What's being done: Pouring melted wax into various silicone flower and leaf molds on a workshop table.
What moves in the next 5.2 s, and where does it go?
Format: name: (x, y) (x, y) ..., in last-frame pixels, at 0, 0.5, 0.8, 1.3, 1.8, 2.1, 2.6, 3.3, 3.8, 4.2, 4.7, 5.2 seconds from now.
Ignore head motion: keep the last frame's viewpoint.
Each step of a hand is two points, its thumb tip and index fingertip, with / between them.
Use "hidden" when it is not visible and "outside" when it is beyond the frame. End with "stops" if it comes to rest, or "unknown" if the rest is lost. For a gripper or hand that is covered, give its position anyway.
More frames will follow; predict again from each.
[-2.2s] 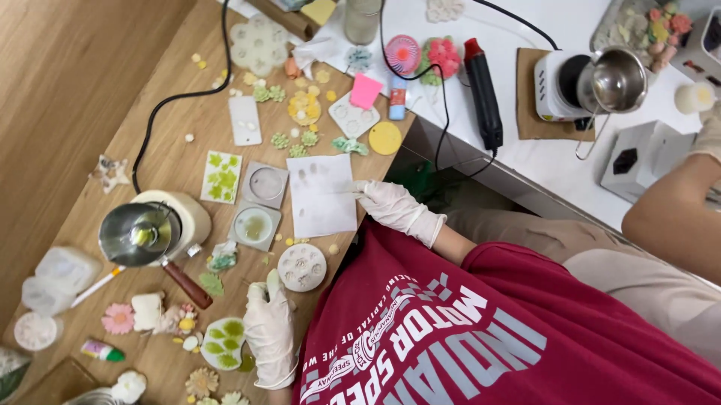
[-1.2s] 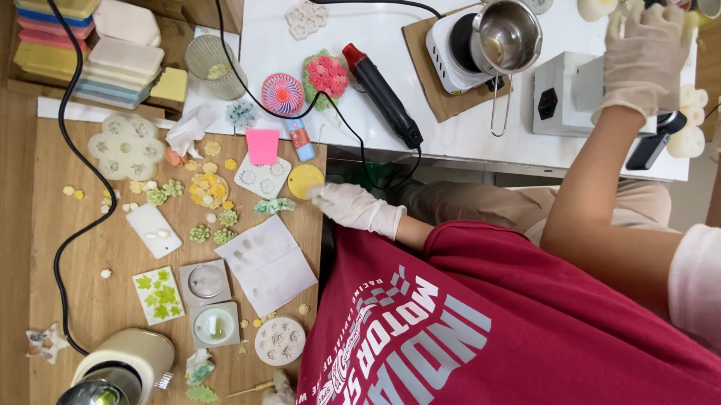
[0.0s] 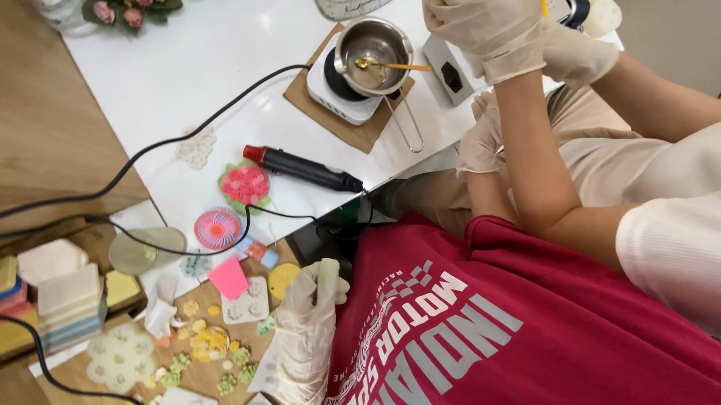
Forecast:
yellow-handled spatula tool with white tips: (544, 9) (544, 9) outside (420, 204) outside outside outside outside outside outside outside outside
left hand: (330, 287)/(334, 264) (335, 280)/(343, 253) (339, 265)/(339, 261) (303, 320)/(307, 310) outside outside outside outside outside outside outside outside
right hand: (444, 7)/(449, 6) (617, 10)/(619, 17) (587, 7)/(591, 13) outside/(542, 0) outside outside outside outside outside outside outside outside

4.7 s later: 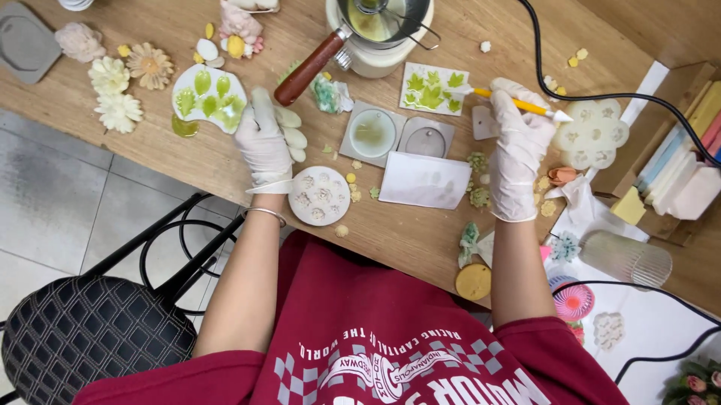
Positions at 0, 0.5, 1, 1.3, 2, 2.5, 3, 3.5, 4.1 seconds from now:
yellow-handled spatula tool with white tips: (513, 102) (519, 104) (497, 103) (487, 100) (483, 99) (497, 95) (489, 95) (496, 93) (488, 89)
left hand: (256, 89)/(281, 114) (204, 103)/(234, 120) (258, 113)/(265, 139) (258, 117)/(260, 140) stops
right hand: (499, 96)/(503, 87) (507, 95)/(510, 90) (481, 96)/(487, 87) (472, 96)/(477, 85) (469, 93)/(472, 83) (482, 89)/(484, 80) (474, 89)/(477, 80) (486, 84)/(486, 79) (476, 80)/(477, 84)

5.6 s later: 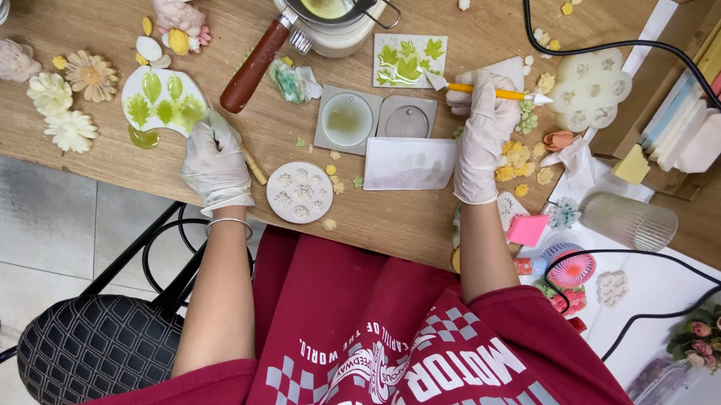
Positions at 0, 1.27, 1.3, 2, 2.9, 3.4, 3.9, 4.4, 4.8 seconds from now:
yellow-handled spatula tool with white tips: (487, 91) (449, 108) (448, 108) (434, 113) (444, 115) (478, 94) (479, 104) (464, 102) (449, 98)
right hand: (487, 74)/(469, 83) (439, 82)/(442, 93) (437, 82)/(441, 93) (425, 84)/(432, 101) (431, 86)/(438, 99) (471, 76)/(470, 80) (479, 96)/(467, 94) (457, 121)/(462, 104) (449, 110)/(451, 83)

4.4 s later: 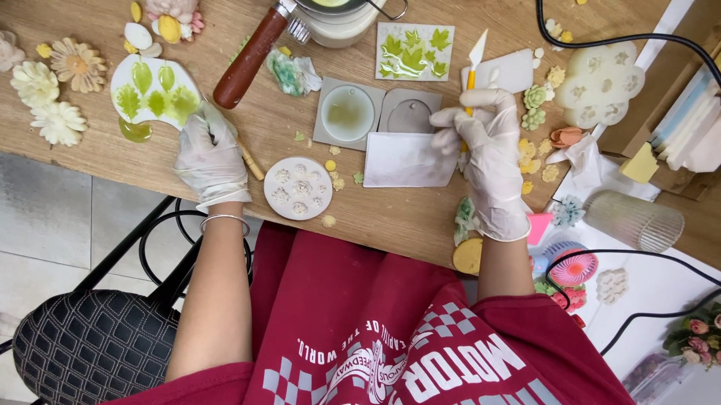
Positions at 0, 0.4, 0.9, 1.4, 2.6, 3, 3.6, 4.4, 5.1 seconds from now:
yellow-handled spatula tool with white tips: (470, 96) (454, 91) (451, 91) (445, 90) (427, 85) (437, 88) (437, 91) (410, 102) (423, 88)
right hand: (462, 115)/(468, 97) (454, 104)/(457, 75) (451, 108)/(450, 78) (447, 105)/(446, 73) (431, 101)/(429, 72) (441, 104)/(438, 74) (440, 107)/(439, 77) (406, 121)/(414, 89) (419, 108)/(430, 77)

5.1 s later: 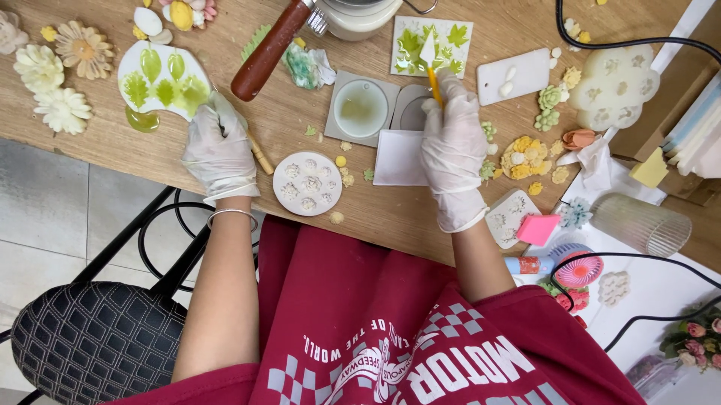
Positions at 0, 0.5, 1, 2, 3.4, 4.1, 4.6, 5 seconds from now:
yellow-handled spatula tool with white tips: (435, 84) (483, 72) (447, 88) (431, 79) (432, 78) (416, 78) (439, 81) (403, 80)
right hand: (430, 104)/(443, 73) (483, 87)/(492, 70) (453, 108)/(455, 80) (435, 102)/(437, 75) (435, 102)/(436, 75) (423, 98)/(425, 73) (443, 103)/(445, 78) (411, 98)/(413, 74)

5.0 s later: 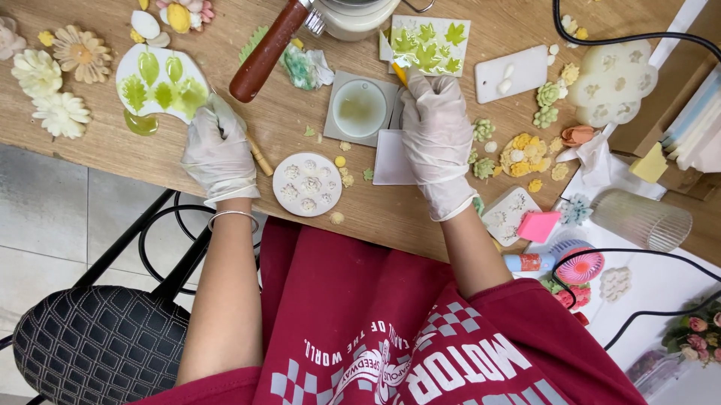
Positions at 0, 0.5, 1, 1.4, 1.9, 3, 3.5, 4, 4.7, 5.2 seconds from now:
yellow-handled spatula tool with white tips: (402, 77) (456, 86) (455, 90) (453, 87) (436, 87) (419, 79) (414, 76) (421, 76) (459, 82) (450, 78)
right hand: (410, 95)/(412, 71) (459, 109)/(466, 81) (459, 112)/(465, 86) (456, 109)/(461, 80) (443, 110)/(448, 83) (422, 101)/(424, 74) (418, 98)/(419, 71) (428, 99)/(430, 76) (463, 104)/(471, 74) (454, 99)/(460, 74)

